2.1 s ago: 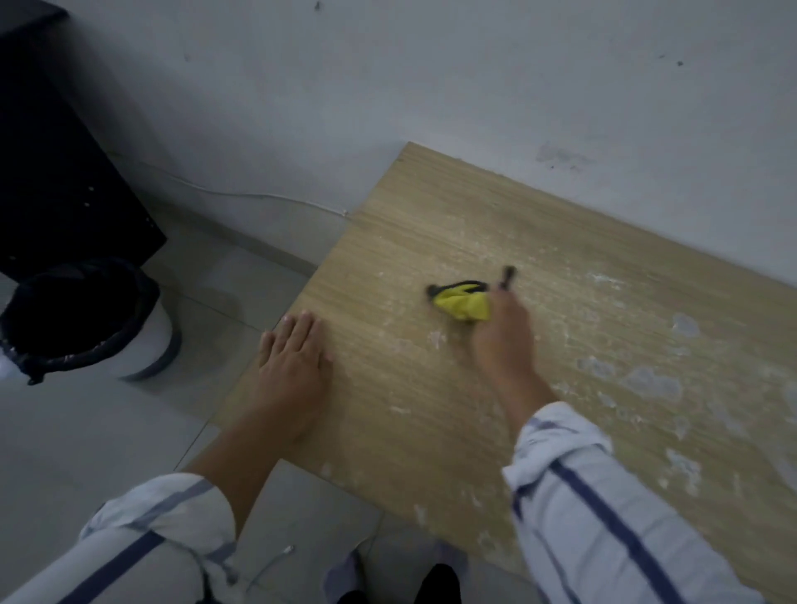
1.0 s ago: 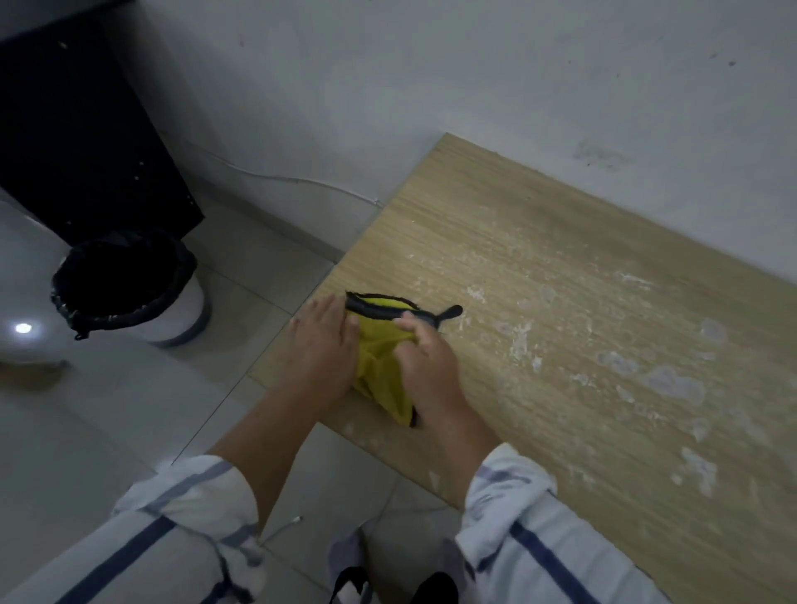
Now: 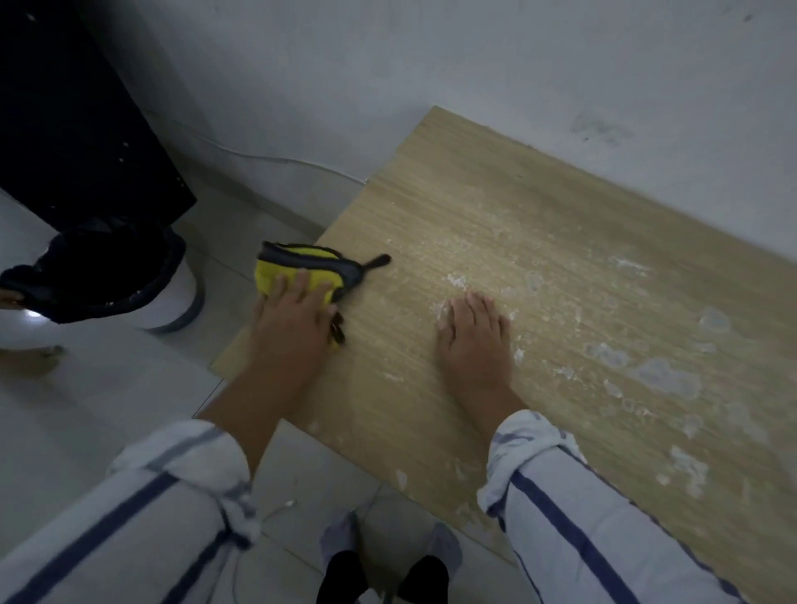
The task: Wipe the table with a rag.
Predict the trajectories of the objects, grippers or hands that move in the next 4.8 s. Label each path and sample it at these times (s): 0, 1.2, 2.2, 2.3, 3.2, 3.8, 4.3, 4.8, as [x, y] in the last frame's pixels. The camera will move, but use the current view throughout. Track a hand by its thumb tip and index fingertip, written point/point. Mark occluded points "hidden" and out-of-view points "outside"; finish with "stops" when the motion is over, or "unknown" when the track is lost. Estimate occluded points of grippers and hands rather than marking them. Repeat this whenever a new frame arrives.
yellow rag with dark trim: [305, 284] [436, 184] [449, 131] [518, 179] [406, 238] [474, 367] [537, 466] [719, 588]
left hand: [328, 304]/[321, 286] [458, 187]/[439, 187] [462, 136]/[452, 128] [527, 192]/[533, 179] [425, 259]/[418, 236] [494, 407]/[476, 361] [567, 447]/[554, 407] [513, 424]/[511, 381]
right hand: [448, 317]/[457, 297] [547, 261]/[549, 247] [559, 245]/[559, 241] [560, 243]/[561, 241] [595, 317]/[598, 301] [594, 378]/[605, 353] [584, 435]/[580, 411] outside/[736, 589]

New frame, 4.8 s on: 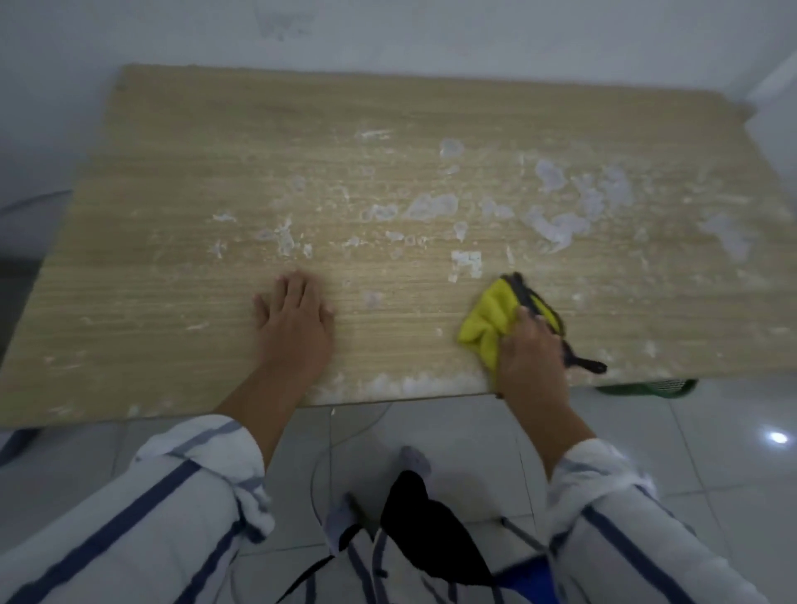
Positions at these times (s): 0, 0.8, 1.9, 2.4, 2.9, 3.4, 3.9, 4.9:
yellow rag with dark trim: [511, 326] [456, 294] [492, 287] [583, 278] [575, 243] [509, 169] [474, 132] [461, 97]
left hand: [324, 304]/[310, 274] [389, 302]/[376, 269] [446, 287]/[435, 251] [466, 279]/[455, 246] [475, 262]/[466, 229] [423, 216]/[404, 191] [351, 192]/[327, 169] [327, 155]/[307, 132]
right hand: [514, 339]/[523, 320] [450, 309]/[457, 289] [472, 308]/[472, 271] [573, 296]/[576, 278] [570, 263]/[571, 245] [517, 188]/[510, 173] [474, 152]/[473, 136] [453, 113]/[459, 106]

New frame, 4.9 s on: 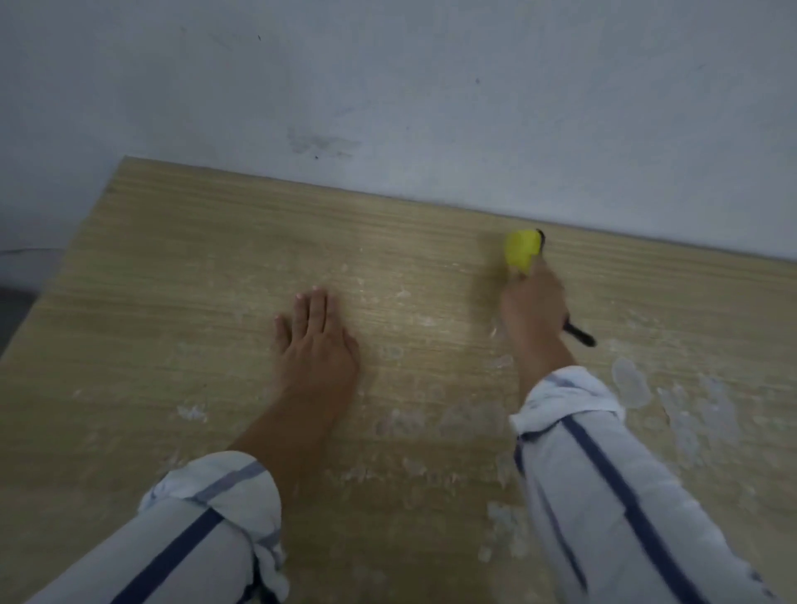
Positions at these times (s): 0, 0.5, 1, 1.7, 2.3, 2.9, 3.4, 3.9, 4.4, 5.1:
yellow rag with dark trim: [529, 259] [543, 261] [517, 254] [356, 306] [275, 439] [261, 533] [216, 550] [263, 503] [372, 409] [479, 350]
left hand: [346, 324]/[326, 285] [357, 309]/[340, 271] [360, 297]/[346, 263] [401, 315]/[379, 273] [345, 438]/[306, 396] [323, 525]/[281, 487] [275, 545]/[230, 506] [321, 524]/[292, 470] [371, 422]/[362, 379] [453, 383]/[427, 345]
right hand: [516, 279]/[524, 264] [529, 266]/[541, 262] [508, 264]/[519, 250] [436, 321]/[442, 297] [367, 399]/[367, 357] [360, 446]/[355, 396] [354, 436]/[353, 392] [364, 450]/[356, 396] [367, 438]/[361, 392] [467, 376]/[463, 342]

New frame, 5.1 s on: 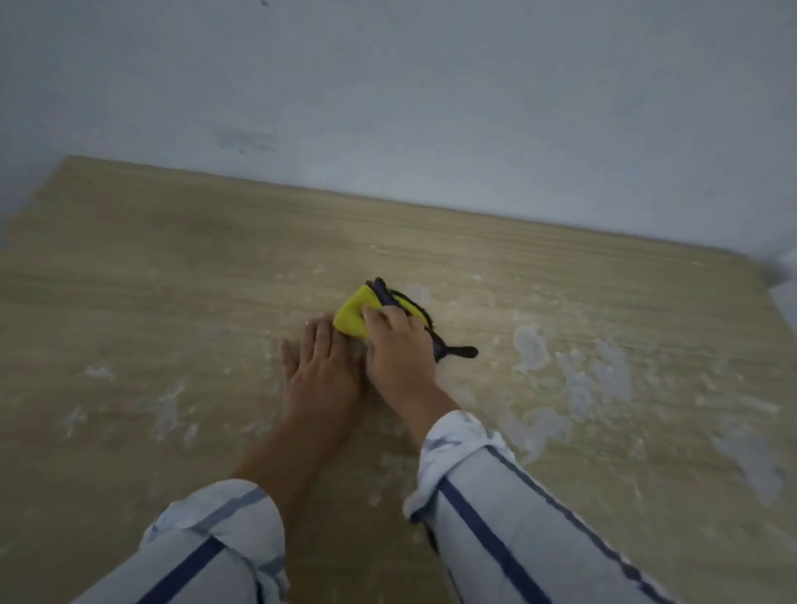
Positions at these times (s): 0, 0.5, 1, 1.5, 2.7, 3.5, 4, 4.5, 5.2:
yellow rag with dark trim: [382, 316] [454, 266] [510, 266] [576, 264] [604, 366] [698, 496] [756, 585] outside [754, 504]
left hand: [355, 344]/[336, 313] [424, 300]/[403, 268] [463, 293]/[445, 265] [542, 310]/[515, 282] [486, 367]/[469, 328] [503, 469]/[488, 416] [528, 514]/[516, 456] [596, 544]/[574, 479] [672, 466]/[641, 420]
right hand: [370, 339]/[369, 310] [436, 281]/[430, 253] [511, 269]/[497, 268] [566, 271]/[564, 251] [588, 387]/[587, 350] [681, 513]/[675, 481] outside/[749, 559] outside/[791, 572] [743, 528]/[716, 478]

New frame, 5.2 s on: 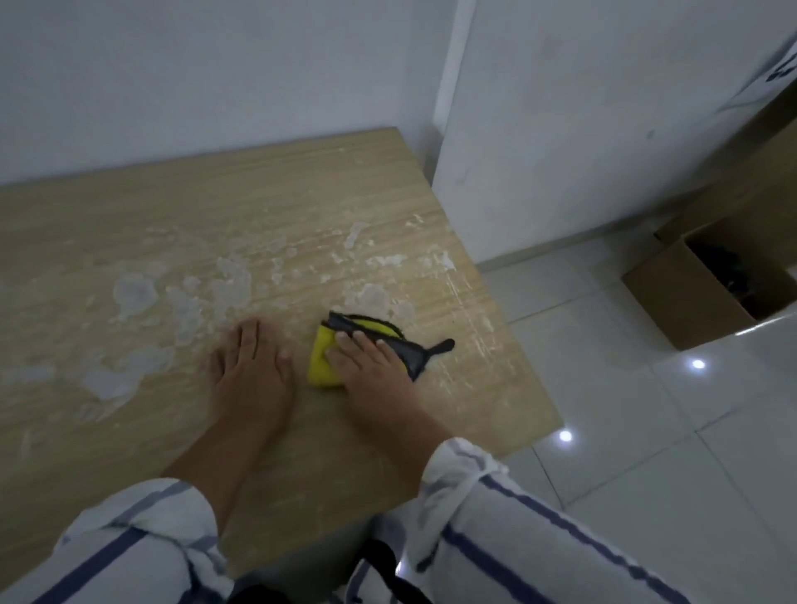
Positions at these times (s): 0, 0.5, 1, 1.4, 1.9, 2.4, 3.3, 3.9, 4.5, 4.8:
yellow rag with dark trim: [361, 350] [334, 301] [293, 240] [321, 162] [398, 154] [375, 197] [268, 324] [191, 430] [22, 583] [90, 415]
left hand: [282, 349]/[259, 318] [260, 319]/[236, 289] [240, 261]/[221, 236] [232, 230]/[215, 210] [232, 231]/[212, 207] [206, 273]/[184, 245] [102, 553]/[75, 521] outside/[18, 571] outside outside
right hand: [347, 375]/[328, 341] [318, 324]/[295, 297] [281, 256]/[260, 236] [318, 183]/[308, 161] [389, 159]/[392, 147] [372, 211]/[370, 192] [274, 343]/[246, 315] [200, 467]/[158, 440] outside [90, 451]/[63, 417]

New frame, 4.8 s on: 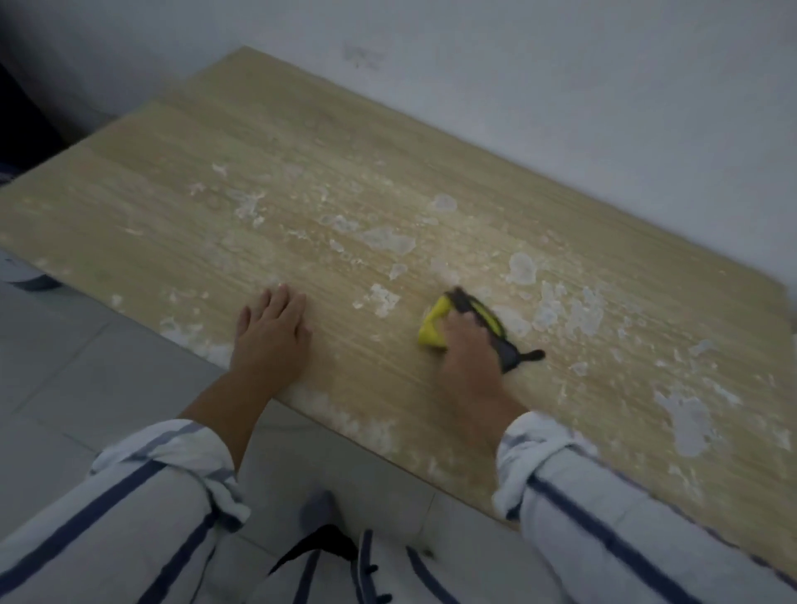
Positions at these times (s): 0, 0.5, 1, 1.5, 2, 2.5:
yellow rag with dark trim: [462, 326] [362, 303] [397, 220] [435, 162] [271, 75] [263, 69]
left hand: [304, 321]/[299, 290] [299, 255]/[304, 279] [417, 184]/[408, 198] [405, 165]/[389, 146] [239, 50]/[240, 45] [230, 67]/[242, 66]
right hand: [448, 348]/[443, 313] [379, 300]/[365, 270] [430, 205]/[443, 156] [479, 119]/[474, 103] [322, 72]/[324, 64] [282, 88]/[279, 80]

